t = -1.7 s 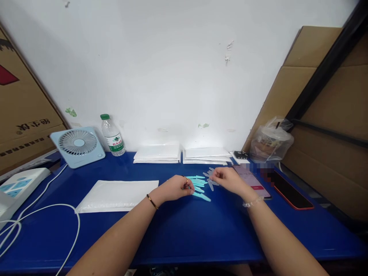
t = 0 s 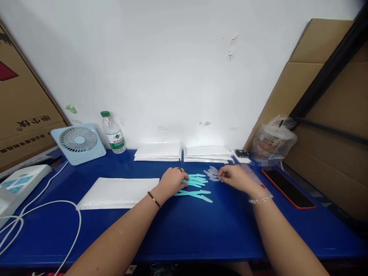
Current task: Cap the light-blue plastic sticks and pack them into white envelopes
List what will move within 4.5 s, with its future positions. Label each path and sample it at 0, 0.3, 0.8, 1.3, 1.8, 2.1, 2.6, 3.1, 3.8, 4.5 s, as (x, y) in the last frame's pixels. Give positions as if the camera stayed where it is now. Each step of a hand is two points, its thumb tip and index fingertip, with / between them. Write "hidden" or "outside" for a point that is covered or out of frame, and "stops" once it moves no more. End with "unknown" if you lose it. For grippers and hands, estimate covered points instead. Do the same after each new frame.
right hand: (221, 178)/(219, 178) (216, 181)/(215, 181) (215, 183)/(214, 184) (209, 182)/(210, 184) (205, 186)/(206, 187) (219, 176)/(219, 177) (215, 179)/(217, 180) (206, 182)/(208, 184) (210, 175)/(212, 176) (206, 180)/(207, 180)

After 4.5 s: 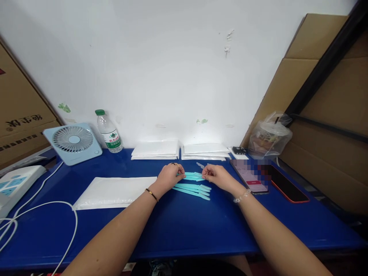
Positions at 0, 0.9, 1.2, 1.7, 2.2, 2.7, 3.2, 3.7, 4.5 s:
left hand: (185, 177)/(183, 175) (184, 175)/(183, 179) (183, 172)/(182, 175) (185, 166)/(183, 175) (188, 170)/(185, 178) (190, 183)/(189, 184) (187, 181)/(187, 181) (188, 181)/(190, 182) (183, 176)/(184, 178)
right hand: (203, 177)/(204, 178) (209, 173)/(208, 174) (207, 172)/(207, 173) (209, 166)/(206, 166) (203, 174)/(199, 175) (213, 169)/(211, 169) (210, 178)/(208, 180) (206, 178)/(204, 180) (211, 173)/(209, 174)

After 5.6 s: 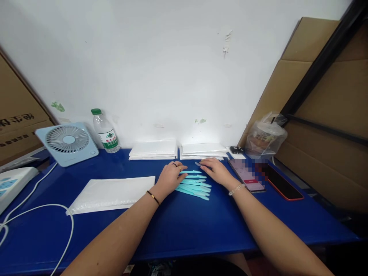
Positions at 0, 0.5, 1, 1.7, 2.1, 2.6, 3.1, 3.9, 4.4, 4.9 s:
bunch of light-blue plastic sticks: (193, 185) (194, 185) (196, 186) (202, 206) (204, 232) (219, 236) (278, 215) (289, 233) (294, 229) (272, 221)
white padded envelope: (113, 194) (113, 194) (113, 194) (113, 194) (113, 194) (113, 194) (117, 195) (176, 200) (189, 206) (202, 206)
left hand: (187, 175)/(187, 170) (196, 187)/(189, 170) (196, 188)/(189, 170) (195, 203)/(194, 193) (193, 225)/(194, 217) (222, 216)/(216, 212) (166, 216)/(153, 191) (166, 220)/(166, 188) (190, 238)/(187, 195) (205, 220)/(211, 191)
right hand: (201, 169)/(198, 167) (209, 174)/(202, 170) (202, 177)/(195, 169) (204, 208)/(195, 191) (211, 224)/(204, 219) (216, 234)/(202, 195) (252, 190)/(251, 188) (252, 202)/(250, 200) (275, 198)/(268, 204) (256, 193)/(248, 198)

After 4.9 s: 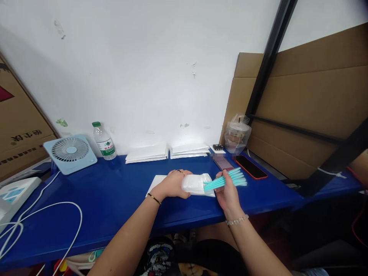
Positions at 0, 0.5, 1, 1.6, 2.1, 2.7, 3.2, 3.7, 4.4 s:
bunch of light-blue plastic sticks: (225, 180) (193, 148) hidden hidden hidden hidden hidden hidden hidden
white padded envelope: (185, 185) (184, 169) (186, 175) (170, 210) (168, 205) (152, 164) (145, 149) stops
white padded envelope: (189, 149) (189, 149) (189, 149) (189, 149) (189, 149) (189, 149) (189, 149) (184, 148) (162, 180)
left hand: (189, 197)/(194, 176) (193, 170)/(192, 154) (180, 194)/(184, 158) outside/(175, 245) (174, 244)/(181, 233) (142, 196)/(135, 182) (144, 195)/(143, 187) (148, 194)/(145, 186) (148, 170)/(142, 166)
right hand: (223, 170)/(219, 176) (183, 150)/(183, 151) (198, 186)/(195, 183) (189, 240)/(190, 242) (187, 215)/(189, 214) (169, 164)/(168, 168) (161, 144)/(163, 145) (192, 148)/(190, 150) (183, 179)/(181, 163)

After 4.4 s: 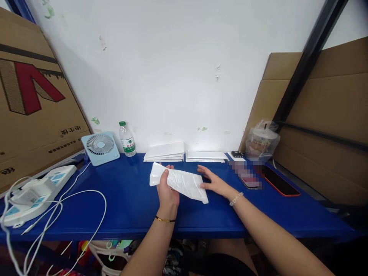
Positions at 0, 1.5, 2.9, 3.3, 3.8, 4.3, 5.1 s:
white padded envelope: (179, 182) (198, 145) (143, 174) stops
left hand: (166, 171)/(161, 166) (198, 125)/(191, 122) (188, 172)/(187, 166) (192, 168)/(191, 173) (188, 172)/(190, 169) (194, 170)/(194, 172) (193, 169)/(192, 172)
right hand: (200, 184)/(198, 167) (210, 162)/(211, 172) (202, 172)/(205, 177) (203, 166)/(205, 170) (207, 171)/(207, 169) (207, 172)/(209, 173) (202, 174)/(204, 174)

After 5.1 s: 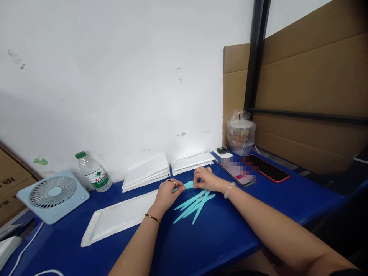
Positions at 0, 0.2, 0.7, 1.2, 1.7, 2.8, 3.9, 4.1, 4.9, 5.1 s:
bunch of light-blue plastic sticks: (194, 202) (194, 202) (194, 202) (194, 202) (192, 199) (189, 194) (188, 192) (189, 191) (189, 189) (188, 193)
left hand: (182, 186)/(182, 189) (182, 186)/(182, 189) (182, 191)/(181, 187) (184, 187)/(185, 188) (183, 191)/(184, 183) (185, 189)/(185, 183) (188, 192)/(186, 183) (188, 191)/(186, 185) (187, 192)/(189, 186) (188, 188)/(189, 185)
right hand: (193, 188)/(196, 186) (197, 183)/(199, 182) (200, 183)/(202, 182) (198, 192)/(201, 190) (202, 184)/(204, 181) (210, 199)/(211, 194) (201, 196)/(204, 193) (205, 190)/(207, 190) (213, 203)/(211, 197) (204, 195)/(205, 194)

